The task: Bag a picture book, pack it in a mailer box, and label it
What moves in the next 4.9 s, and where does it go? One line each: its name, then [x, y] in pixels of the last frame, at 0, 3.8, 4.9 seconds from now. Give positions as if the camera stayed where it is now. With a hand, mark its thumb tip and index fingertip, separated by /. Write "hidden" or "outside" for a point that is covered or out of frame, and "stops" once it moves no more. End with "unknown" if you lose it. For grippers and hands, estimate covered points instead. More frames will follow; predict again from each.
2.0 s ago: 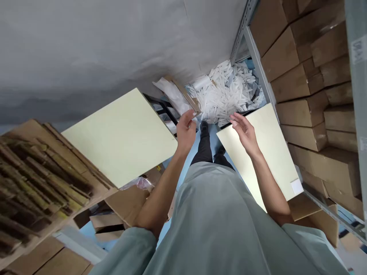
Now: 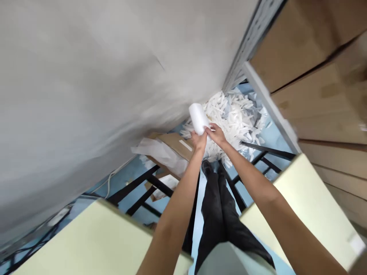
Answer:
white roll of bags: [198, 118] [337, 272] outside
large empty cardboard carton: hidden [319, 270] [318, 259]
right hand: [206, 128]/[209, 125] outside outside

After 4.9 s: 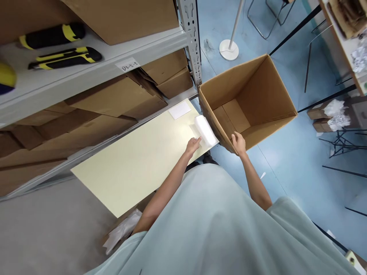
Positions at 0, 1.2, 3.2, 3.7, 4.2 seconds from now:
large empty cardboard carton: [247, 105] [217, 114] stops
stack of picture books with pink cover: hidden outside [245, 218] [243, 219] [244, 221]
left hand: [199, 138]/[196, 139] [253, 238]/[258, 231] [241, 212]/[244, 209] unknown
right hand: [233, 135]/[233, 132] [254, 261]/[251, 252] [242, 211]/[240, 211] [241, 215]/[238, 214] [239, 218]/[237, 214]

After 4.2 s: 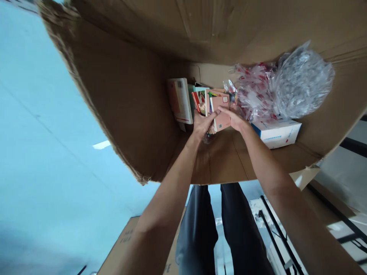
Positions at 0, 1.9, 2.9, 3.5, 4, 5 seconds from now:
stack of picture books with pink cover: [213, 109] outside outside stops
stack of picture books with peach and white covers: [180, 100] [180, 100] [180, 100] [180, 96] [167, 95] [243, 168]
left hand: [221, 111]/[209, 107] outside outside [195, 114]/[182, 109] [176, 111]/[171, 109] [253, 217]/[246, 199]
right hand: [219, 109]/[217, 108] outside unknown

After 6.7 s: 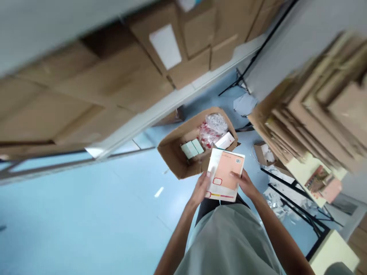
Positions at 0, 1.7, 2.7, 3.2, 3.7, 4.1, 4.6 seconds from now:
stack of picture books with peach and white covers: [225, 175] [319, 164] [313, 163] [313, 163] hidden hidden hidden
bunch of mint green boxes: [192, 148] [192, 148] [192, 148] [192, 148] [189, 146] [193, 146] [145, 215]
left hand: [213, 173]/[215, 174] [311, 165]/[307, 159] [211, 219]/[206, 209] [183, 166]/[180, 166] [186, 148]/[182, 151] [191, 149]/[189, 151] unknown
right hand: [229, 173]/[228, 165] [332, 169]/[321, 163] [241, 206]/[239, 198] [199, 156]/[201, 155] [191, 149]/[193, 145] [195, 149]/[197, 146] [148, 224]/[152, 202]

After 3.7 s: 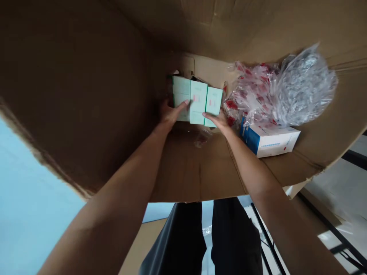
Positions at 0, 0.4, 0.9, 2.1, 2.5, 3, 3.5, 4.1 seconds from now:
bunch of mint green boxes: [197, 102] [224, 119] hidden hidden hidden hidden hidden hidden
left hand: [189, 101]/[175, 99] [223, 126]/[207, 123] unknown
right hand: [200, 113]/[206, 105] [232, 136]/[234, 124] unknown

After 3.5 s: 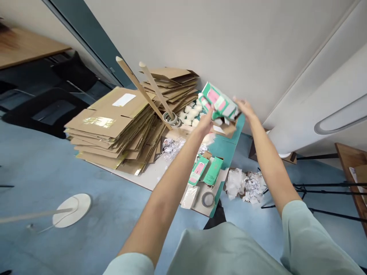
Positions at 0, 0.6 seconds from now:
bunch of mint green boxes: [218, 103] [156, 119]
left hand: [216, 105]/[215, 109] [116, 270]/[116, 252]
right hand: [234, 98]/[238, 103] [128, 223]/[140, 216]

